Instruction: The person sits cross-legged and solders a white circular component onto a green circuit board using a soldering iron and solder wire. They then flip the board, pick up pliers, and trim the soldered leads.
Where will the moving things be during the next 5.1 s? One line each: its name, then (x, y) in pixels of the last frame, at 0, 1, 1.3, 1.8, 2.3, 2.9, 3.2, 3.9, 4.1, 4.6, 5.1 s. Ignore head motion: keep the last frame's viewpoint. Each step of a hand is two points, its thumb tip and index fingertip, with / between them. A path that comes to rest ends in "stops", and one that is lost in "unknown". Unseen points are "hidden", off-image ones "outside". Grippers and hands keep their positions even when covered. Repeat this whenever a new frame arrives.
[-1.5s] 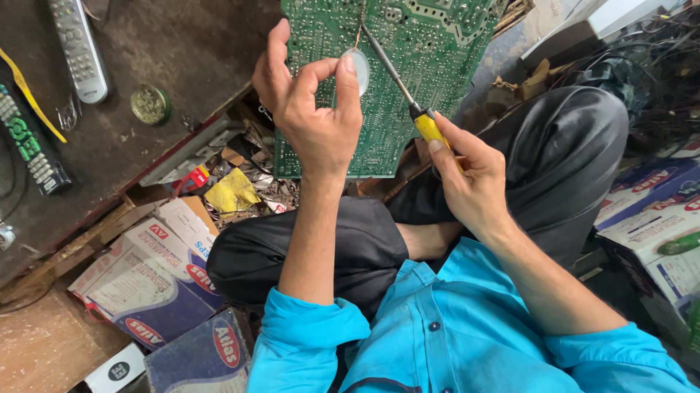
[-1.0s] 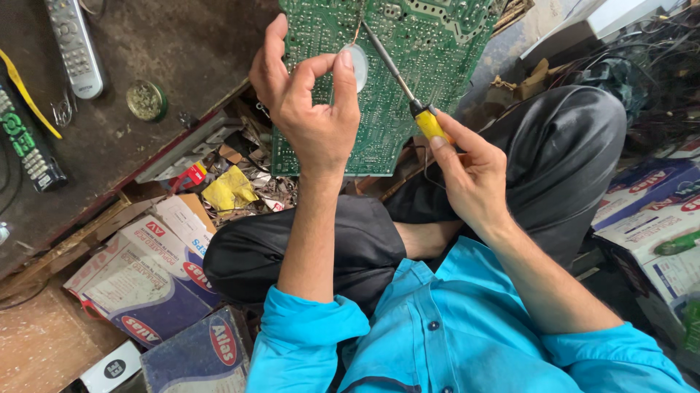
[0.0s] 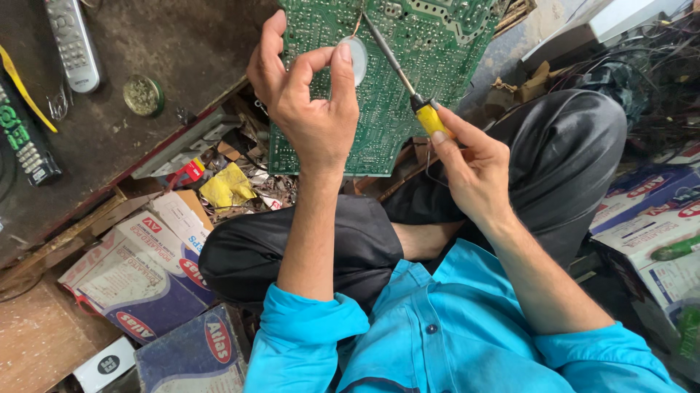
yellow-handled soldering iron: (418, 104) (417, 101) (423, 98) (421, 98) (431, 91) (451, 70) (461, 62) (663, 10) (686, 97) (588, 88) (464, 148)
white round spool of desoldering wick: (352, 62) (354, 58) (354, 55) (354, 55) (355, 51) (356, 50) (353, 45) (153, 185) (112, 213) (75, 128) (71, 124)
left hand: (346, 52)/(337, 60) (346, 48)/(337, 54) (346, 45)/(335, 52) (348, 45)/(337, 54) (349, 42)/(338, 48) (347, 44)/(337, 54) (336, 54)/(325, 62) (121, 299)/(119, 301) (97, 200)/(104, 205) (99, 114)/(89, 115) (152, 245)/(180, 202)
right hand: (436, 137)/(437, 108) (435, 136)/(435, 108) (444, 131)/(445, 101) (440, 133)/(440, 103) (451, 124)/(451, 95) (480, 96)/(473, 65) (495, 96)/(492, 60) (661, 81)/(658, 56) outside/(671, 66) (575, 145)/(582, 102) (462, 178)/(456, 155)

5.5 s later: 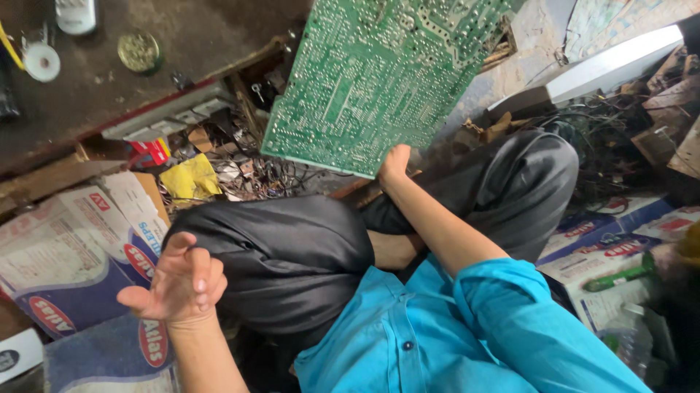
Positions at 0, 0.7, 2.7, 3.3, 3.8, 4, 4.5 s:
green circuit board: (392, 63) (392, 63) (474, 17) (387, 42) (480, 79) (513, 77) (509, 86)
left hand: (113, 300)/(193, 237) (101, 292)/(194, 238) (308, 129)/(306, 109) (224, 103)/(223, 105) (479, 235)/(493, 213) (560, 226)/(564, 214) (534, 242)/(538, 232)
right hand: (370, 121)/(365, 112) (364, 60)/(346, 52) unknown

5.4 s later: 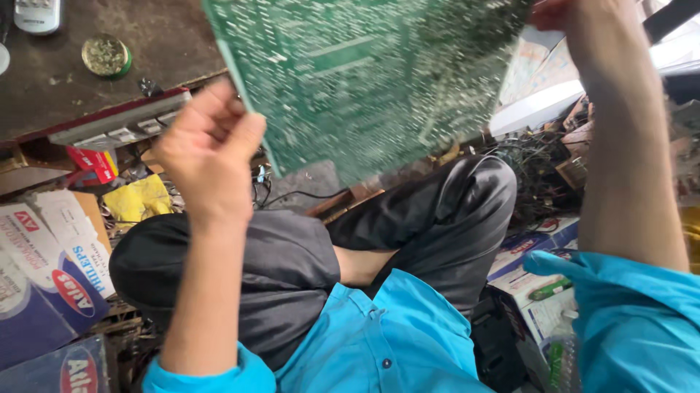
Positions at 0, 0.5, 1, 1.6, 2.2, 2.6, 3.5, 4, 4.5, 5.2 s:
green circuit board: (372, 60) (325, 67) (334, 74) (333, 69) (333, 69) (333, 69) (377, 104) (345, 93) (304, 84) (326, 99)
white round spool of desoldering wick: (2, 59) hidden hidden hidden hidden hidden (349, 128) (313, 100) (324, 113) (328, 156)
left hand: (259, 114)/(241, 82) (208, 103)/(195, 80) (220, 108)/(207, 92) (92, 146)/(43, 138) unknown

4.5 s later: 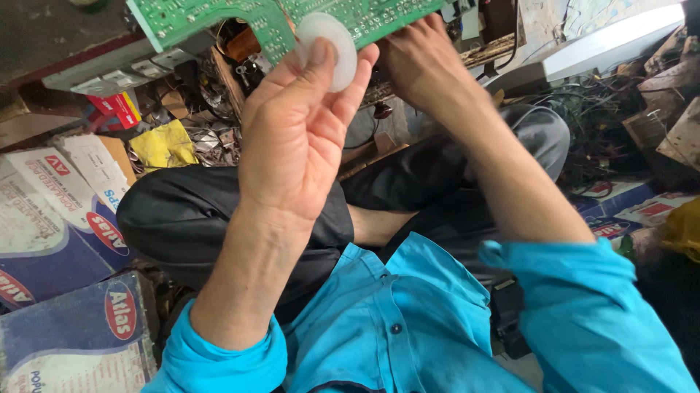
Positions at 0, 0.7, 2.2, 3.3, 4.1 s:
green circuit board: (295, 11) (320, 28) stops
white round spool of desoldering wick: (326, 51) (343, 103) (367, 113) (386, 112) (408, 120)
red and yellow cutting pliers: hidden (560, 151) (435, 132) (435, 130) (434, 137)
left hand: (317, 50)/(334, 32) (339, 103)/(343, 95) (379, 84)/(378, 83) (413, 88)/(410, 85) (429, 102)/(431, 98)
right hand: (387, 59)/(371, 34) (601, 150)/(547, 127) (425, 155)/(437, 112) (419, 165)/(452, 87) (413, 171)/(445, 100)

